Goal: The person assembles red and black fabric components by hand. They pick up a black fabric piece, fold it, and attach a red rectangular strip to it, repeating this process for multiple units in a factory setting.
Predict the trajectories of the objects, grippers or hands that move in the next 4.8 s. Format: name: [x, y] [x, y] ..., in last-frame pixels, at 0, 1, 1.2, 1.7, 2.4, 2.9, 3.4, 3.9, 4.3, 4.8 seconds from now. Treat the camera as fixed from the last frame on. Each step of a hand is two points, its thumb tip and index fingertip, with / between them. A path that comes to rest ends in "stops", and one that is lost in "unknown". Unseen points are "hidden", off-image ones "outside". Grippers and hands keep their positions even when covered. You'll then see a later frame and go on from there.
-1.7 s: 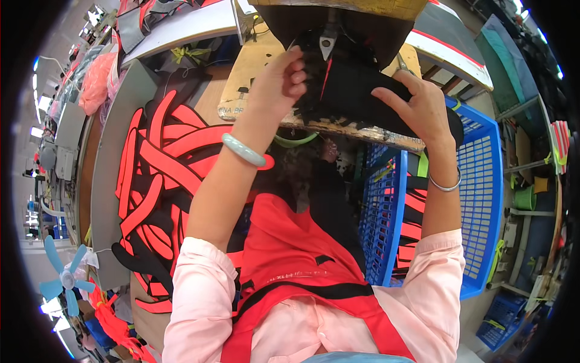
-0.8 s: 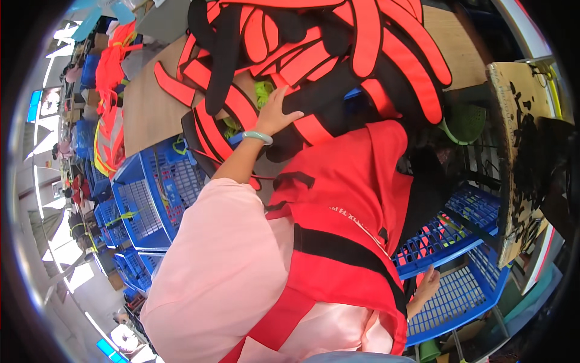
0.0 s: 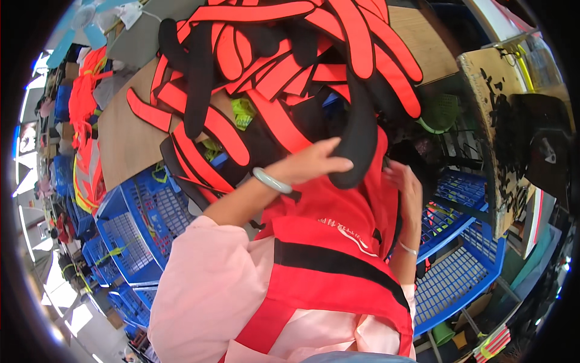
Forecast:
red and black fabric strap: [360, 127] [298, 111] [298, 111] [298, 111] hidden hidden hidden hidden hidden hidden
red and black fabric strap: [199, 80] [184, 55] [195, 46] [380, 96] [482, 211] [517, 208] [518, 191] [521, 191] [519, 200] [479, 230]
red and black fabric strap: hidden hidden hidden hidden hidden hidden [491, 138] [491, 138] [481, 153] [463, 178]
left hand: [351, 167]/[359, 145] [199, 76]/[181, 74] [236, 67]/[211, 56] [387, 193]/[387, 144] [486, 198]/[489, 187] [538, 166]/[531, 162] [536, 146]/[529, 145] [537, 139]/[533, 141] [514, 163]/[510, 158] [500, 198]/[505, 192]
right hand: [406, 168]/[392, 164] [383, 183]/[378, 182] [376, 174]/[371, 172] [376, 102]/[375, 92] [498, 205]/[504, 199] [529, 195]/[529, 190] [534, 177]/[531, 175] [535, 170]/[534, 167] [532, 190]/[532, 186] [500, 203]/[505, 190]

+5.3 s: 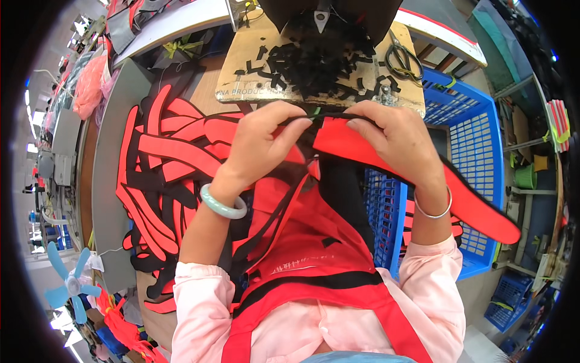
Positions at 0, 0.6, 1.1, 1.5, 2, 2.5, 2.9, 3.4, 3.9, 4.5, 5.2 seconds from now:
red and black fabric strap: [417, 172] [379, 93] [369, 78] [385, 102] [329, 218] [415, 140] [380, 90] [372, 75] [385, 108] [416, 210] [395, 122]
red and black fabric strap: [267, 213] [264, 90] [269, 78] [254, 109] [271, 216] [405, 111] [367, 74] [355, 61] [372, 87] hidden hidden
red and black fabric strap: [285, 213] [285, 213] [285, 213] [285, 213] [285, 213] [285, 213] [285, 213] [285, 213] [285, 213] [367, 170] [358, 96]
red and black fabric strap: hidden hidden hidden hidden hidden hidden hidden hidden [272, 172] [272, 172] [267, 116]
left hand: [305, 124]/[301, 118] [303, 38]/[302, 50] [307, 24]/[307, 31] [248, 36]/[270, 61] [187, 108]/[252, 155] [327, 69]/[326, 70] [311, 41]/[308, 51] [314, 28]/[314, 35] [326, 130]/[324, 100] [332, 141]/[338, 140] [299, 90]/[295, 81]
right hand: [359, 125]/[357, 112] [346, 55]/[346, 56] [347, 42]/[347, 42] [363, 62]/[369, 83] [306, 171]/[314, 157] [359, 83]/[384, 97] [348, 46]/[372, 64] [349, 34]/[369, 51] [365, 59]/[378, 73] [402, 159]/[394, 154] [364, 75]/[376, 83]

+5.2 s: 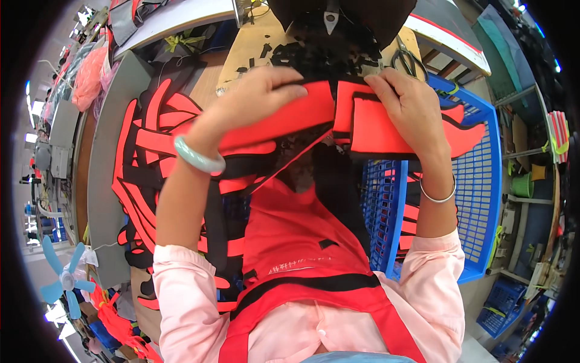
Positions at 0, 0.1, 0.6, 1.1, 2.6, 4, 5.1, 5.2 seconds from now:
red and black fabric strap: [399, 130] [383, 117] [374, 91] [384, 75] [396, 88] [398, 137] [408, 137] [407, 134]
red and black fabric strap: [362, 102] [351, 90] [337, 63] [349, 46] hidden hidden [358, 137] [355, 134]
red and black fabric strap: [267, 118] [257, 97] [257, 65] [258, 52] [272, 84] [265, 95] [347, 96] [344, 94]
left hand: [301, 92]/[298, 83] [292, 74]/[274, 76] [292, 34]/[282, 37] [281, 26]/[272, 31] [309, 52]/[301, 57] [281, 53]/[280, 61] [250, 99]/[269, 106] [267, 84]/[283, 90]
right hand: [369, 80]/[381, 89] [365, 67]/[378, 80] [355, 43]/[373, 61] [374, 30]/[387, 45] [355, 54]/[344, 54] [378, 84]/[367, 96] [375, 85]/[380, 85] [371, 83]/[376, 83]

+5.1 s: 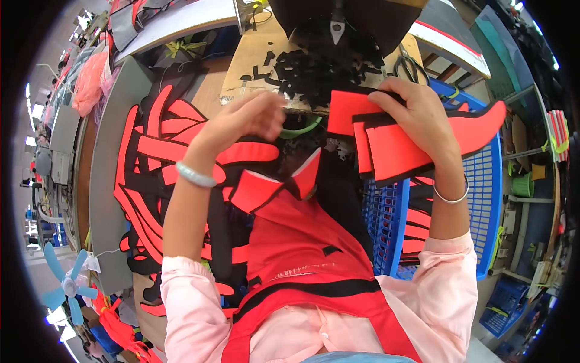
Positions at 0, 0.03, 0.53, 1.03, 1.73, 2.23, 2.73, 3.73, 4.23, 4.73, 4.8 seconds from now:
red and black fabric strap: [412, 147] [411, 144] [401, 116] [399, 102] [424, 157] [409, 214] [385, 166] [383, 100] [445, 205] hidden hidden
red and black fabric strap: [364, 147] [362, 144] [367, 113] [363, 95] [399, 151] [388, 218] [351, 145] [338, 77] hidden hidden hidden
red and black fabric strap: [353, 107] [351, 105] [348, 82] [347, 69] [374, 112] [367, 204] hidden hidden hidden hidden hidden
red and black fabric strap: [256, 189] [256, 189] [256, 189] [256, 189] [330, 155] [317, 177] [319, 147] [325, 114] [336, 155] [364, 161] [375, 151]
left hand: [258, 109]/[277, 116] [275, 94]/[289, 100] [323, 51]/[322, 57] [320, 40]/[320, 45] [336, 139]/[331, 136] [337, 186]/[338, 177] [322, 90]/[320, 83] [319, 43]/[314, 41] [312, 105]/[316, 116] [323, 86]/[330, 95] [319, 80]/[323, 90]
right hand: [381, 96]/[386, 95] [377, 94]/[382, 94] [373, 69]/[376, 72] [372, 57]/[375, 60] [405, 103]/[403, 104] [370, 168]/[359, 162] [373, 103]/[380, 108] [364, 48]/[374, 56] [437, 170]/[442, 175] [351, 136]/[363, 121] [353, 123]/[366, 109]

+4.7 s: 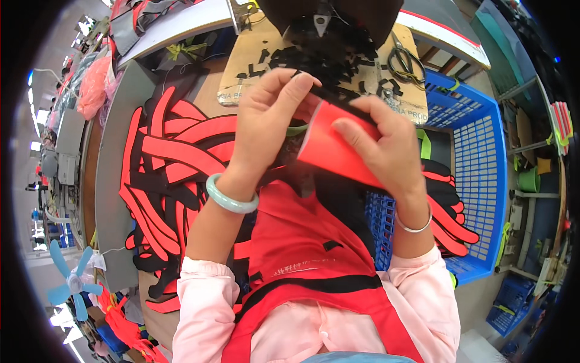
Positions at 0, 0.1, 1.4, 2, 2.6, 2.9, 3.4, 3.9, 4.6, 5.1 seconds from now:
red and black fabric strap: [353, 150] [364, 139] [374, 88] [377, 153] [369, 83] [372, 75] [441, 192] hidden hidden hidden
red and black fabric strap: hidden hidden [299, 137] [272, 140] [267, 70] [271, 63] [259, 91] [264, 84] [275, 71] [282, 82]
left hand: [305, 77]/[315, 85] [302, 71]/[307, 81] [321, 111]/[325, 101] [293, 98]/[290, 97] [288, 38]/[278, 42] [284, 28]/[273, 31] [290, 64]/[283, 59] [303, 60]/[294, 55] [297, 40]/[286, 45] [281, 55]/[270, 53]
right hand: [338, 125]/[351, 110] [339, 112]/[353, 98] [358, 58]/[366, 55] [359, 129]/[359, 122] [347, 48]/[357, 57] [352, 39]/[361, 49] [427, 166]/[437, 175] [332, 61]/[332, 60] [331, 39]/[328, 46] [341, 81]/[345, 55]

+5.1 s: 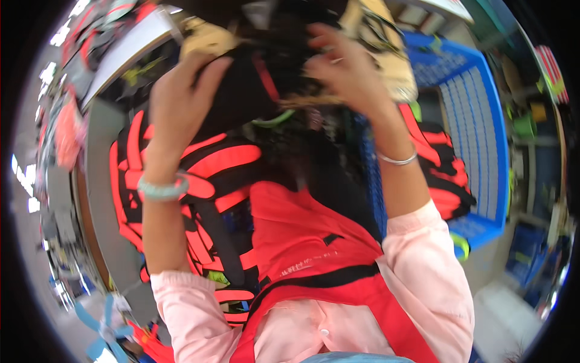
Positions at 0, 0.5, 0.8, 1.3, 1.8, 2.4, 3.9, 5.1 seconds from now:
red and black fabric strap: hidden hidden hidden [220, 221] [224, 228] [237, 221] [241, 238] [241, 238]
red and black fabric strap: [231, 95] [425, 177] [507, 196] hidden hidden hidden hidden hidden
red and black fabric strap: hidden hidden hidden hidden hidden hidden [251, 288] [227, 282]
left hand: [220, 65]/[208, 66] [252, 193]/[244, 170] [211, 240]/[200, 229] [224, 242]/[203, 250] [236, 255]/[217, 258] [242, 249]/[239, 231] [257, 286]/[264, 281] [243, 297]/[238, 293]
right hand: [301, 72]/[300, 39] [444, 197]/[436, 174] [506, 213]/[505, 207] [433, 194]/[434, 186] [427, 166]/[427, 157] [307, 204]/[303, 196] [316, 208]/[318, 204] [312, 218]/[315, 213]

